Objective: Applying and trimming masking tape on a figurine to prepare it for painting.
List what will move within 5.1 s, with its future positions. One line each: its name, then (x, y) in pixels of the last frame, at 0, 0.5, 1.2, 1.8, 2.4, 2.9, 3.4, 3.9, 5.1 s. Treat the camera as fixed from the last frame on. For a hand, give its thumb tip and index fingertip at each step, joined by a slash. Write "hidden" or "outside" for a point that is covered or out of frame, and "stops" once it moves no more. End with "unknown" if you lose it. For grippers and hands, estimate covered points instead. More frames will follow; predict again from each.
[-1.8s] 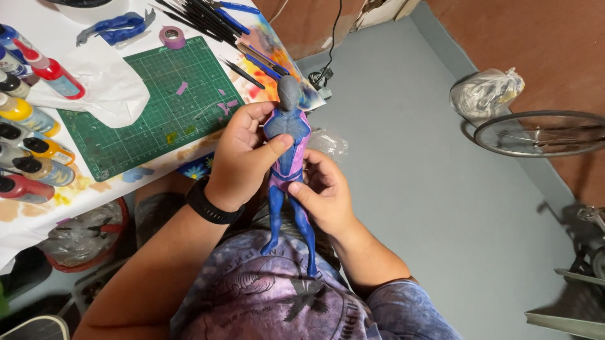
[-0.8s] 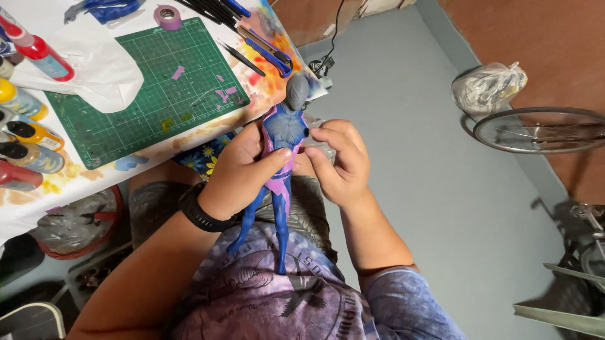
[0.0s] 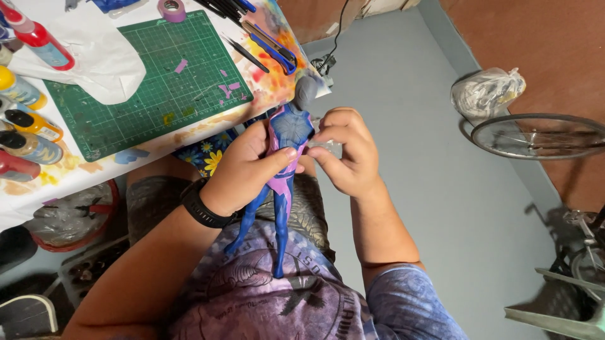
blue and gray figurine with purple tape: (283, 174) (197, 159) (196, 167) (208, 165) (213, 174) (222, 199) (210, 188) (190, 191) (195, 207)
blue utility knife: (272, 49) (256, 38) (291, 65) (313, 100) (330, 139) (309, 139) (319, 122) (295, 97) (289, 127)
left hand: (300, 152)/(302, 127) (196, 134)/(192, 113) (189, 139)/(189, 113) (199, 133)/(209, 117) (213, 140)/(220, 102) (232, 170)/(237, 118) (214, 160)/(215, 120) (193, 162)/(195, 127) (197, 179)/(210, 135)
right hand: (310, 147)/(315, 138) (269, 61)/(272, 54) (286, 71)/(287, 53) (329, 103)/(325, 87) (364, 164)/(348, 126) (317, 142)/(311, 122) (314, 121)/(320, 98) (310, 104)/(305, 67) (309, 138)/(304, 124)

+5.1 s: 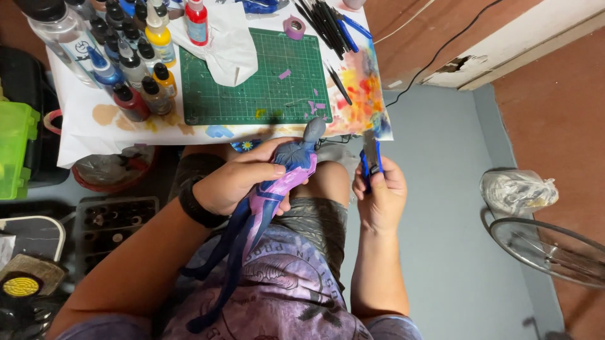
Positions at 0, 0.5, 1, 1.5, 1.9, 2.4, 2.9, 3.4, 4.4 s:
blue and gray figurine with purple tape: (268, 195) (261, 196) (261, 196) (263, 196) (263, 197) (264, 198) (267, 195) (296, 162) (313, 164)
blue utility knife: (372, 157) (363, 169) (358, 170) (357, 169) (358, 168) (357, 171) (368, 163) (385, 156) (378, 135)
left hand: (283, 172)/(302, 139) (277, 171)/(292, 127) (282, 169)/(299, 126) (284, 170)/(303, 126) (284, 171)/(303, 128) (287, 173)/(306, 128) (286, 169)/(303, 125) (305, 170)/(310, 104) (313, 170)/(318, 131)
right hand: (377, 173)/(375, 159) (370, 179)/(377, 160) (370, 178)/(371, 161) (370, 178)/(370, 161) (371, 177)/(373, 159) (368, 180)/(370, 163) (387, 174)/(383, 159) (349, 177)/(356, 161) (327, 153)/(338, 164)

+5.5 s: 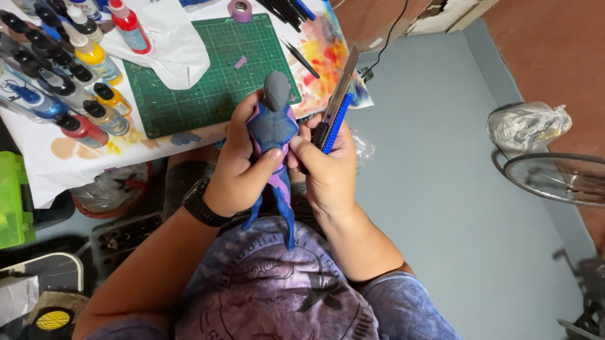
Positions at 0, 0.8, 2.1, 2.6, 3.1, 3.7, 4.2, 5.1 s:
blue utility knife: (336, 109) (336, 105) (343, 103) (342, 104) (343, 105) (342, 105) (343, 107) (350, 101)
left hand: (276, 147)/(257, 96) (282, 142)/(268, 92) (280, 143)/(265, 90) (282, 143)/(270, 90) (281, 145)/(268, 91) (283, 146)/(271, 92) (280, 142)/(266, 91) (280, 141)/(273, 90)
right hand: (294, 140)/(311, 130) (295, 137)/(313, 127) (300, 136)/(317, 120) (298, 135)/(315, 119) (299, 137)/(316, 121) (299, 136)/(316, 122) (300, 140)/(317, 125) (335, 115)/(336, 106)

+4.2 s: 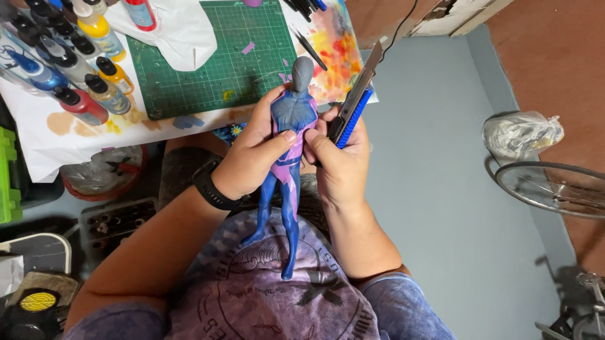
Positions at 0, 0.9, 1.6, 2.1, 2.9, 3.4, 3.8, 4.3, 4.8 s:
blue and gray figurine with purple tape: (285, 161) (280, 157) (252, 139) (236, 138) (224, 102) stops
blue utility knife: (354, 101) (371, 95) (345, 38) (330, 39) (317, 41) stops
left hand: (288, 132)/(277, 80) (290, 131)/(285, 78) (253, 112)/(232, 73) (237, 112)/(227, 86) (228, 73)/(224, 52) (230, 73)/(224, 43) (230, 73)/(226, 46) stops
right hand: (309, 132)/(327, 117) (346, 109)/(347, 100) (341, 66)/(357, 48) (331, 54)/(341, 45) (293, 58)/(286, 54) (291, 62)/(286, 59) stops

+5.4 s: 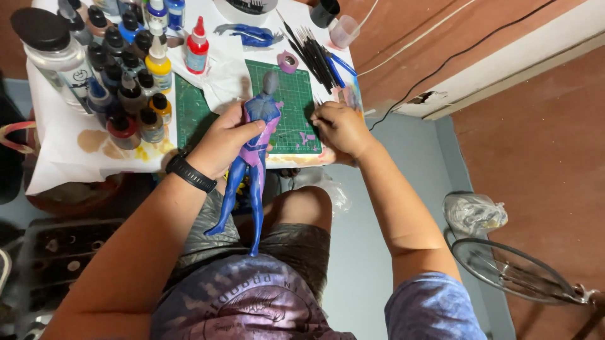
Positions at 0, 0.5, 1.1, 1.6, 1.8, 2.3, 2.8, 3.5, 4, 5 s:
small strip of purple masking tape: hidden hidden (313, 120) (279, 130) (276, 128) stops
left hand: (269, 126)/(268, 110) (270, 126)/(269, 109) (269, 127)/(267, 109) (268, 133)/(266, 103) (270, 134)/(267, 103) (267, 135)/(265, 104) (264, 132)/(262, 101) stops
right hand: (311, 123)/(313, 118) (309, 128)/(312, 125) (317, 125)/(314, 128) (279, 128)/(281, 133) (278, 127)/(282, 132) (278, 128)/(280, 132) (277, 129)/(279, 132) (278, 130)/(283, 134) (275, 129)/(284, 133) (275, 127)/(278, 130)

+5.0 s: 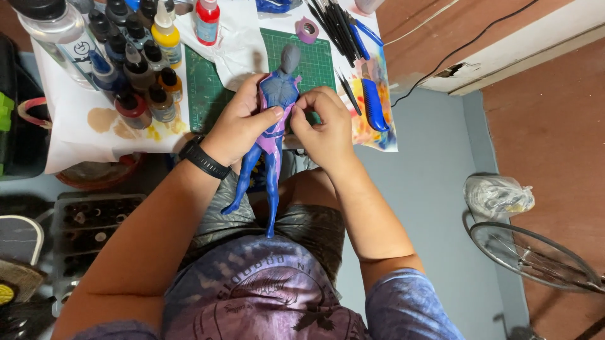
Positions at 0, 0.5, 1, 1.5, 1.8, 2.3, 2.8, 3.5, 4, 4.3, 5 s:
left hand: (281, 110)/(276, 73) (280, 111)/(275, 73) (281, 111)/(277, 73) (282, 111)/(279, 75) (287, 115)/(284, 78) stops
right hand: (294, 104)/(298, 107) (296, 108)/(299, 112) (298, 106)/(299, 110) (298, 108)/(301, 111) (297, 109)/(301, 111) (296, 108)/(301, 110) (299, 113)/(310, 101) (305, 103)/(306, 101) (296, 106)/(305, 102) (293, 106)/(304, 102) (293, 109)/(302, 96)

